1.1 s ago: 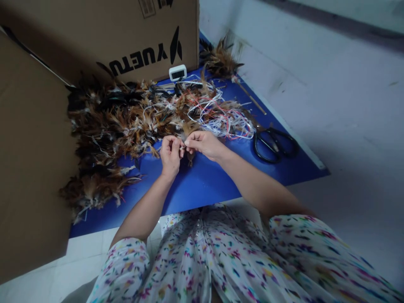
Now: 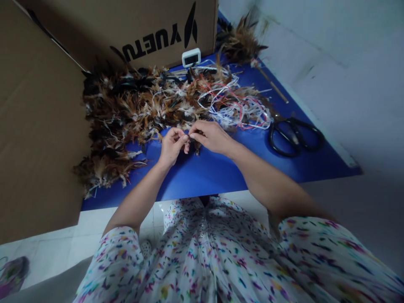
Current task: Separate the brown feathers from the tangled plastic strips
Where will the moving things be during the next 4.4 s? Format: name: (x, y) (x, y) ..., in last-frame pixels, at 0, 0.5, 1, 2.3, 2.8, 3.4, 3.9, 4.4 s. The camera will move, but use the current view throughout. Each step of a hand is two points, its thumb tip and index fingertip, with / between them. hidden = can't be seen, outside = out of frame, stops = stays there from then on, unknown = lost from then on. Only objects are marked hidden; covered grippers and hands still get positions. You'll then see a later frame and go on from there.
small brown feather tuft: (191, 138) (191, 140) (187, 143) (191, 148) stops
left hand: (191, 135)/(182, 136) (189, 136)/(183, 136) (187, 142)/(183, 139) (187, 139)/(186, 137) (186, 136)/(183, 138) (186, 138)/(183, 140) stops
right hand: (192, 136)/(190, 138) (185, 135)/(190, 136) (183, 142)/(189, 140) (183, 138)/(190, 143) (185, 133)/(192, 139) (184, 141)/(190, 138) stops

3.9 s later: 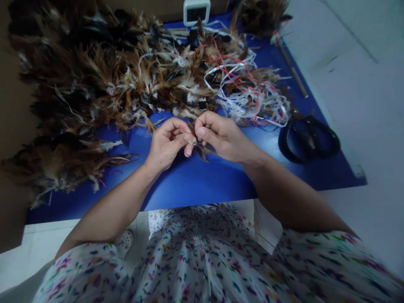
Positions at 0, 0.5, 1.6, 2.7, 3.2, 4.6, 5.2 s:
left hand: (195, 135)/(186, 134) (194, 135)/(186, 134) (196, 135)/(186, 131) (195, 131)/(181, 128) (194, 129)/(180, 127) (199, 147)/(191, 119) (195, 141)/(191, 128)
right hand: (194, 135)/(200, 137) (191, 138)/(198, 138) (193, 135)/(197, 138) (190, 125)/(198, 129) (190, 130)/(199, 122) (192, 152)/(191, 140) (190, 144)/(195, 142)

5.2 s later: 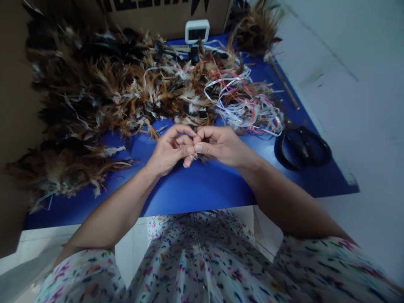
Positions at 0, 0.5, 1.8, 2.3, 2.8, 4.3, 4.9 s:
left hand: (197, 148)/(192, 135) (198, 149)/(190, 146) (196, 141)/(189, 141) (194, 137)/(186, 141) (195, 137)/(186, 139) (200, 152)/(191, 133) (197, 147)/(191, 131)
right hand: (192, 151)/(196, 149) (192, 150)/(198, 151) (192, 139)/(196, 144) (191, 134)/(197, 141) (190, 141)/(193, 139) (194, 157)/(194, 145) (192, 151)/(198, 148)

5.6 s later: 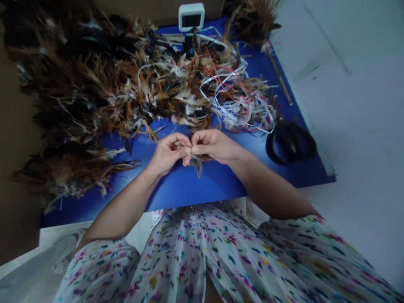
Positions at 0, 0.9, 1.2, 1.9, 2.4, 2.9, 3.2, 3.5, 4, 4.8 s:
small brown feather tuft: (198, 160) (195, 156) (195, 156) (198, 154) (200, 148) (201, 149) (201, 150) (201, 150) (202, 151) (206, 151)
left hand: (194, 150)/(188, 146) (195, 145)/(185, 145) (194, 145)/(185, 145) (194, 144)/(182, 142) (194, 143)/(179, 137) (193, 142)/(178, 136) (192, 143)/(178, 137) (193, 143)/(178, 137) (195, 143)/(179, 138) (193, 141)/(176, 136)
right hand: (188, 150)/(196, 149) (189, 145)/(193, 147) (190, 146)/(192, 148) (192, 148)/(188, 139) (192, 146)/(193, 142) (189, 143)/(194, 136) (188, 144)/(194, 136) (188, 146)/(196, 136) (191, 144)/(201, 134) (199, 141)/(205, 133)

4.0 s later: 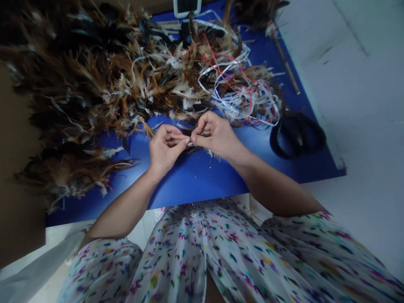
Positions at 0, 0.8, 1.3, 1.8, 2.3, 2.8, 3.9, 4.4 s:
small brown feather tuft: (201, 147) (205, 147) (206, 149) (208, 151) (209, 146) (175, 108) (12, 160) (20, 193)
brown and white feather bunch: hidden hidden hidden hidden hidden (199, 137) (186, 127) (186, 123)
left hand: (193, 139)/(177, 135) (191, 138)/(174, 133) (190, 138)/(173, 132) (183, 134)/(176, 125) (191, 141)/(191, 141) (175, 128)/(172, 128) (33, 179)/(36, 177) unknown
right hand: (189, 140)/(200, 130) (198, 137)/(203, 129) (194, 137)/(206, 127) (194, 139)/(203, 128) (190, 134)/(201, 126) (200, 122)/(205, 118) (198, 140)/(197, 137) (196, 136)/(196, 130)

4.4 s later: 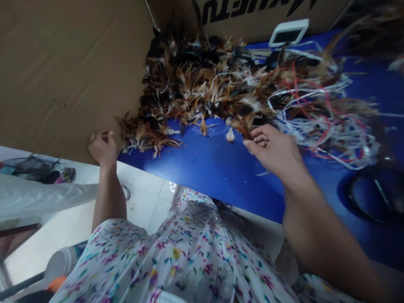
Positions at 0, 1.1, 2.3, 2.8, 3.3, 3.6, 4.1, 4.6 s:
brown and white feather bunch: (240, 128) (259, 113) (255, 110) (246, 106) (249, 104) (265, 117) (271, 121) (271, 120)
right hand: (245, 142)/(247, 138) (252, 128)/(262, 121) (269, 130)/(272, 126) (267, 146)/(263, 146) (286, 120)/(286, 121) (250, 129)/(257, 133) (255, 123)/(265, 135) (255, 124)/(261, 135)

